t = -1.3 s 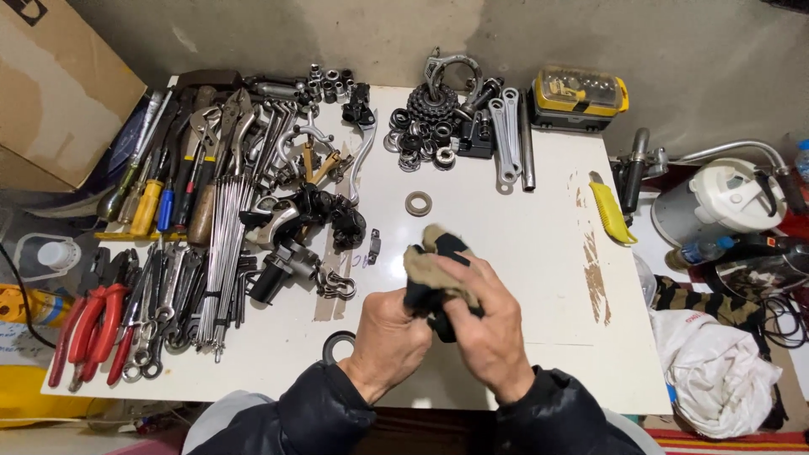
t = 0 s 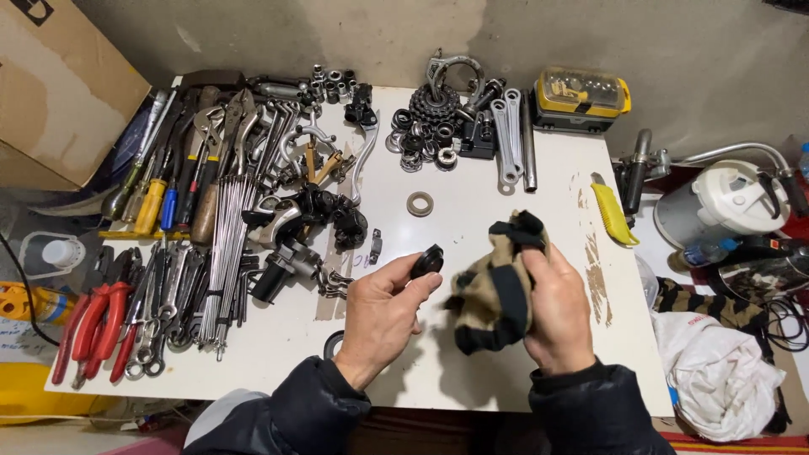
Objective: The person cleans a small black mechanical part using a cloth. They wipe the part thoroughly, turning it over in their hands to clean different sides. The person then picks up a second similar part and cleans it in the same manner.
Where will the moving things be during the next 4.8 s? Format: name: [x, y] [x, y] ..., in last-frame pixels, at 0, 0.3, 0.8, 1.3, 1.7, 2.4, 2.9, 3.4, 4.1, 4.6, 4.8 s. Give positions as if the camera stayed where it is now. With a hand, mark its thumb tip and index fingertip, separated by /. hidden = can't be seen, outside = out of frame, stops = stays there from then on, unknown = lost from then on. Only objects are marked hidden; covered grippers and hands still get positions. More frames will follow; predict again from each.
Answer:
camouflage cloth: [497, 286] [454, 310] [456, 299] [479, 281] [446, 274] [450, 288] [477, 267] [452, 273] [441, 264] [444, 261] [453, 279]
small black ring-shaped part: [427, 263] [425, 262] [424, 262] [426, 266] hidden hidden [440, 279] [454, 292] stops
left hand: [434, 277]/[435, 253] [435, 275]/[433, 256] [432, 277]/[432, 256] [435, 280]/[437, 261] [438, 283]/[456, 280] [438, 303]/[439, 321] [449, 292]/[460, 281] [461, 310]/[472, 288] [427, 304]/[421, 326] [434, 298]/[429, 324] [458, 309]/[472, 311]
right hand: [521, 247]/[508, 226] [479, 289]/[496, 240] [463, 302]/[470, 290] [506, 252]/[508, 262] [453, 291]/[448, 268] [472, 251]/[448, 296] [506, 243]/[463, 239] [477, 248]/[486, 310] [450, 283]/[440, 257] [454, 283]/[441, 260] [465, 261]/[442, 274]

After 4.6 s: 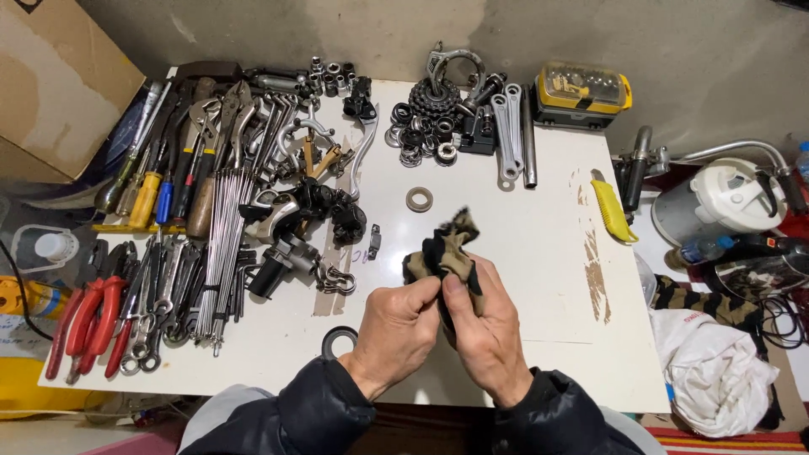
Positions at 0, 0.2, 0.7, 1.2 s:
camouflage cloth: [444, 258] [452, 276] [447, 250] [451, 258]
left hand: [432, 296]/[427, 321] [457, 307]/[470, 309] [430, 309]/[428, 330] [435, 297]/[432, 324]
right hand: [452, 281]/[439, 257] [464, 258]/[441, 271] [448, 289]/[443, 253] [455, 282]/[444, 259]

